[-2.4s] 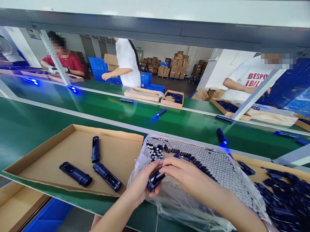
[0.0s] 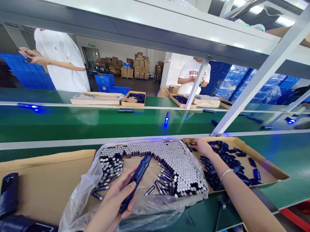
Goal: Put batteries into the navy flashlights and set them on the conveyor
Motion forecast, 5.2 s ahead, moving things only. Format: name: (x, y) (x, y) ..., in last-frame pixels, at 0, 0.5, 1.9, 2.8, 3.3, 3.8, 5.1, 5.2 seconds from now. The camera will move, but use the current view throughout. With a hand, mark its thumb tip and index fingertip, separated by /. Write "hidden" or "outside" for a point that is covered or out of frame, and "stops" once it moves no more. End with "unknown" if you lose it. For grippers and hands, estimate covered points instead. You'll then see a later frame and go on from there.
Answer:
navy flashlight: (136, 182) (109, 185) (50, 215) (81, 169) (155, 153) stops
navy flashlight: (9, 195) (9, 195) (9, 195) (9, 195) (0, 204) (2, 187) (93, 196) (96, 197)
navy battery cover: hidden (145, 184) (97, 210) hidden hidden hidden hidden hidden
left hand: (138, 180)/(134, 166) (123, 175)/(127, 162) (98, 202)/(102, 177) (76, 202)/(80, 188) (6, 200)/(10, 190) outside (85, 191)/(96, 175) (92, 199)/(100, 175)

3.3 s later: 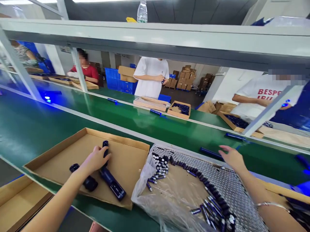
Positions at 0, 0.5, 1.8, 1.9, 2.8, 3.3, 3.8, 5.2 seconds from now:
navy flashlight: (105, 153) (120, 145) (161, 179) (163, 182) (161, 177) (158, 177) (159, 177) (158, 190)
left hand: (109, 153)/(109, 147) (120, 148)/(116, 137) (162, 173)/(163, 164) (166, 182)/(165, 166) (155, 166)/(162, 165) (159, 176)/(160, 164) (158, 178)/(161, 165) (160, 170)/(169, 177)
right hand: (219, 152)/(218, 151) (195, 175)/(188, 172) (165, 199)/(156, 203) (164, 197)/(157, 202) (169, 177)/(162, 177) (173, 168)/(170, 168) (173, 171)/(172, 171) (168, 190)/(159, 187)

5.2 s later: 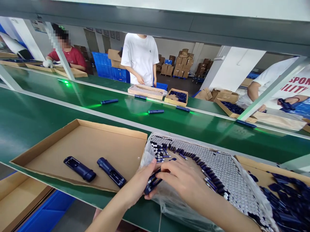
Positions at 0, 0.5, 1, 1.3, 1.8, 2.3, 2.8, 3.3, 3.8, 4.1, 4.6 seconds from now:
navy flashlight: (156, 178) (168, 175) (181, 173) (183, 169) (197, 163) (271, 169) (231, 169) (176, 167) (179, 173) (178, 172) (187, 180)
navy battery cover: hidden hidden hidden hidden hidden hidden (218, 170) (178, 168) (171, 181) (171, 181) (174, 188)
left hand: (158, 159)/(167, 165) (161, 158)/(169, 162) (171, 171)/(171, 159) (170, 167)/(169, 155) (170, 162)/(164, 150) (192, 162)/(176, 147) (201, 168)/(190, 154) (174, 167)/(161, 149) (169, 163)/(166, 152) (168, 163)/(167, 152) (178, 183)/(175, 163)
right hand: (166, 177)/(157, 176) (169, 180)/(160, 178) (197, 160)/(188, 159) (181, 164)/(175, 162) (197, 172)/(189, 162) (274, 174)/(279, 178) (225, 171)/(218, 158) (185, 165)/(179, 159) (178, 173)/(170, 170) (176, 174)/(169, 169) (177, 178)/(171, 162)

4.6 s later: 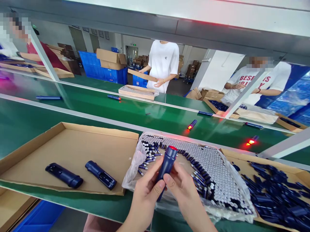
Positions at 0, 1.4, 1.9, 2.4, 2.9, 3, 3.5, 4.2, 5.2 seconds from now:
navy flashlight: (166, 170) (188, 134) (223, 137) (223, 137) (223, 137) (223, 137) (223, 137) (223, 137) hidden
navy flashlight: (64, 175) (64, 175) (80, 162) (111, 164) (151, 163) (150, 163) (151, 165) (134, 165) (133, 168)
navy and silver battery: hidden hidden hidden (146, 170) (153, 173) (153, 173) hidden hidden hidden
left hand: (165, 177)/(163, 159) (53, 181)/(70, 172) (66, 163)/(80, 159) (110, 161)/(116, 149) (148, 159)/(155, 157) (148, 159)/(154, 157) (155, 166)/(156, 159) (130, 159)/(135, 152) (132, 163)/(137, 153)
right hand: (164, 173)/(160, 159) (196, 129)/(196, 130) (151, 172)/(146, 175) (153, 172)/(146, 170) (163, 184)/(158, 178) (163, 182)/(155, 177) (154, 182)/(148, 184) (162, 165)/(153, 162) unknown

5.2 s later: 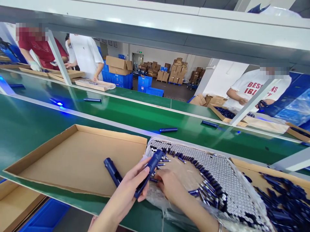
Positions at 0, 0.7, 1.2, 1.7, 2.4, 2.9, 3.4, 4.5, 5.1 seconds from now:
navy flashlight: (148, 173) (160, 181) (167, 178) (182, 181) (189, 176) (176, 173) stops
navy battery cover: hidden hidden hidden hidden (213, 182) (176, 190) (178, 192) stops
left hand: (149, 167)/(150, 158) (158, 164)/(165, 167) (175, 175)/(165, 161) (190, 176)/(182, 166) (186, 167)/(184, 159) (170, 166)/(171, 157) (173, 170)/(170, 161) stops

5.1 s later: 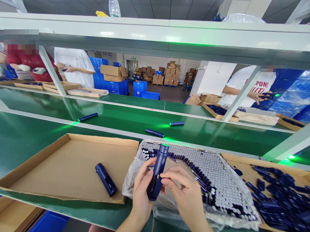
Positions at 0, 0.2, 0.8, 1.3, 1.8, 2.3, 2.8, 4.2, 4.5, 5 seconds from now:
navy flashlight: (158, 171) (158, 172) (159, 173) (163, 172) (159, 173) (155, 152) (183, 138) hidden hidden (234, 142)
navy flashlight: (106, 179) (106, 179) (106, 179) (106, 179) (106, 179) (106, 179) (105, 183) (127, 172) (137, 173) (149, 172)
left hand: (153, 168)/(155, 160) (153, 168)/(155, 161) (154, 169)/(155, 161) (160, 182)/(159, 164) (154, 171)/(158, 161) (136, 173)/(146, 165) (79, 188)/(106, 173) (116, 159)/(123, 151) (132, 167)/(135, 154) (145, 165)/(144, 155)
right hand: (163, 177)/(159, 176) (164, 178)/(160, 180) (162, 180)/(158, 180) (162, 180)/(157, 164) (170, 167)/(161, 157) (159, 150)/(159, 141) (190, 133)/(192, 134) unknown

